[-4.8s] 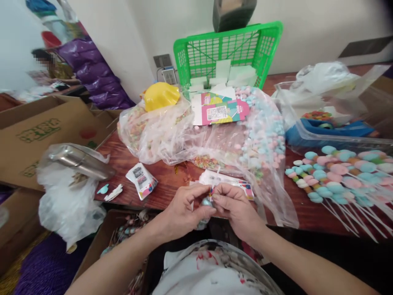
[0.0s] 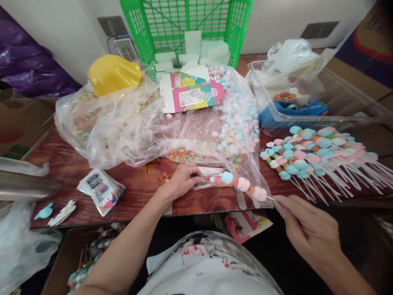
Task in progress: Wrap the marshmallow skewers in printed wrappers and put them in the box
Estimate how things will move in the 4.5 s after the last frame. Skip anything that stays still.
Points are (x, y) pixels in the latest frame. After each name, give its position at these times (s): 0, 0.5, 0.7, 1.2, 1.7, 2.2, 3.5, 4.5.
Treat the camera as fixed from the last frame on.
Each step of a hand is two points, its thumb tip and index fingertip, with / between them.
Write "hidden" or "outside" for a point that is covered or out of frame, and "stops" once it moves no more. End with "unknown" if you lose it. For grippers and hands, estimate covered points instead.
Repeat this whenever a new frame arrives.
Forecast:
mostly pink marshmallow skewer: (241, 184) (237, 189) (233, 191) (223, 184) (224, 181) (226, 183) (231, 199) (228, 209)
printed clear wrapper: (208, 179) (209, 179) (209, 180) (208, 181) (208, 180) (208, 182) (215, 197) (220, 210)
left hand: (206, 181)/(202, 182) (206, 181)/(201, 183) (207, 182)/(203, 184) (206, 182)/(203, 185) (204, 183)/(202, 186) (203, 183)/(206, 189) (227, 206)/(224, 199) (234, 223)/(238, 211)
right hand: (280, 207)/(273, 200) (273, 214)/(264, 205) (276, 214)/(262, 204) (263, 201)/(248, 191) (264, 192)/(253, 188) (268, 194)/(253, 189) (281, 205)/(263, 206) (269, 209)/(257, 210)

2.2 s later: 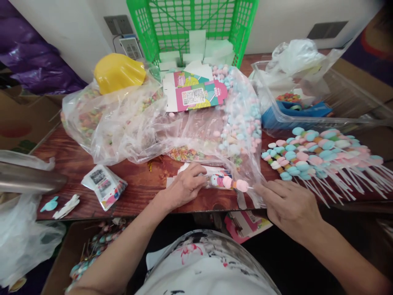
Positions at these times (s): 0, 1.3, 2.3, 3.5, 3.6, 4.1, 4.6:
mostly pink marshmallow skewer: (226, 182) (231, 198) (228, 208) (226, 204) (226, 204) (227, 209) (227, 203)
printed clear wrapper: (208, 181) (215, 196) (220, 209) (223, 205) (223, 206) (225, 210) (226, 204)
left hand: (203, 182)/(206, 187) (227, 205)/(224, 198) (234, 222)/(237, 210) (228, 215)/(236, 199) (231, 219)/(238, 196) (247, 229)/(240, 192) (234, 199)/(224, 215)
right hand: (268, 194)/(254, 189) (280, 205)/(262, 205) (268, 209)/(257, 210) (261, 196)/(252, 198) (259, 198)/(250, 198) (241, 204)/(243, 206) (243, 196)/(237, 207)

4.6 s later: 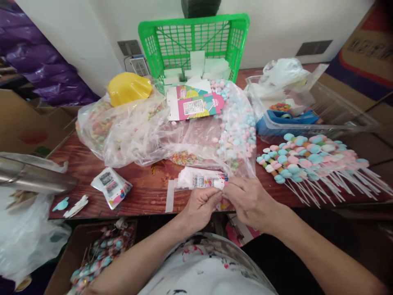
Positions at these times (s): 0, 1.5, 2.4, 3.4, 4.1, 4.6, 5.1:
mostly pink marshmallow skewer: (220, 199) (207, 208) (174, 212) (139, 219) (142, 211) (138, 217) (141, 203)
printed clear wrapper: (219, 200) (207, 210) (173, 214) (138, 222) (142, 214) (138, 220) (141, 205)
left hand: (225, 195)/(218, 211) (213, 193)/(209, 206) (182, 209)/(180, 220) (147, 199)/(151, 206) (147, 189)/(151, 192) (141, 194)/(147, 197) (139, 182)/(145, 183)
right hand: (234, 193)/(229, 203) (212, 186)/(209, 190) (196, 196)/(193, 200) (175, 157)/(178, 160) (184, 158)/(185, 160) (170, 159)/(169, 160) (168, 162)/(165, 165)

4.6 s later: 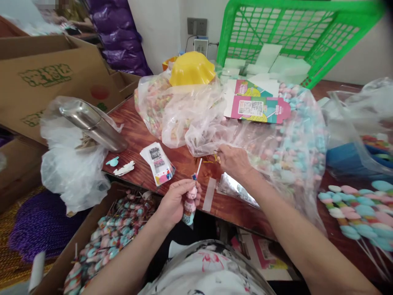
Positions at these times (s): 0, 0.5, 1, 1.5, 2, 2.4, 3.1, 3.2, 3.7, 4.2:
mostly pink marshmallow skewer: (190, 205) (195, 192) (192, 200) (189, 198) (224, 201) (250, 210) (275, 224) (275, 225) (266, 259) (274, 244)
printed clear wrapper: (190, 207) (195, 194) (192, 202) (189, 200) (223, 202) (249, 212) (275, 224) (275, 225) (266, 259) (274, 244)
gold twist tie: (216, 156) (209, 158) (210, 159) (212, 160) (237, 193) (289, 204) (269, 207) (269, 208) (290, 253) (288, 262)
left hand: (198, 183)/(199, 187) (198, 170)/(200, 172) (195, 179)/(197, 181) (194, 177)/(196, 179) (236, 188)/(232, 193) (266, 202)/(260, 207) (289, 220)/(280, 234) (290, 222)/(283, 236) (308, 281)/(291, 273) (291, 274)/(268, 248)
right hand: (222, 155)/(218, 154) (220, 157)/(214, 159) (217, 166)/(215, 167) (217, 162)/(212, 164) (244, 196)/(239, 200) (300, 219)/(296, 213) (285, 223)/(280, 224) (283, 224)/(280, 227) (314, 282)/(290, 271) (304, 269)/(295, 271)

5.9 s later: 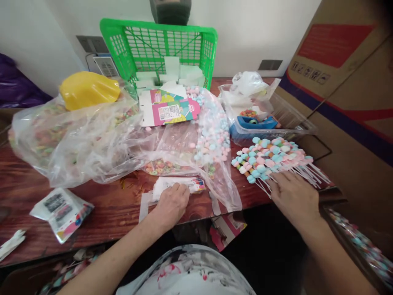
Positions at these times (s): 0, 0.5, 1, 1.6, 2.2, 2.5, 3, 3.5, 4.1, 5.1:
mostly blue marshmallow skewer: hidden (261, 167) (272, 160) (264, 160) (225, 177) (210, 187) (200, 188) (214, 186) (215, 189) (213, 192)
left hand: (181, 198)/(186, 198) (188, 195)/(188, 197) (240, 149)/(240, 150) (247, 145)/(245, 144) (217, 171)/(219, 161) (200, 179)/(205, 172) (197, 181)/(201, 173) (184, 204)/(191, 193) (182, 193)/(185, 197) (181, 190)/(178, 193)
right hand: (268, 179)/(268, 178) (275, 177)/(274, 181) (288, 176)/(286, 176) (284, 177)/(280, 175) (247, 202)/(240, 195) (226, 212)/(221, 203) (207, 210)/(201, 209) (228, 208)/(224, 206) (230, 210)/(226, 208) (236, 209)/(230, 204)

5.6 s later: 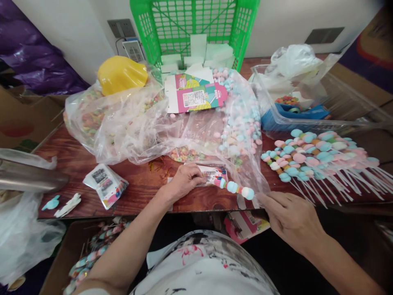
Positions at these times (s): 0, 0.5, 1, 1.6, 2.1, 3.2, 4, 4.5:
mostly blue marshmallow skewer: (233, 187) (225, 184) (222, 182) (234, 190) (236, 201) (236, 213) (235, 214) (231, 215)
printed clear wrapper: (208, 177) (203, 177) (202, 178) (243, 201) (268, 218) hidden (246, 233) (251, 235)
left hand: (207, 180)/(204, 183) (207, 182)/(204, 184) (213, 187)/(215, 176) (228, 202)/(219, 190) (242, 221)/(233, 204) (237, 253)/(245, 207) (235, 229)/(226, 216) (239, 230)/(223, 217)
right hand: (274, 204)/(256, 197) (260, 191)/(247, 187) (261, 189)/(247, 186) (287, 200)/(264, 197) (288, 215)/(266, 214) (271, 206)/(260, 209) (284, 224)/(269, 224) (278, 223)/(267, 231)

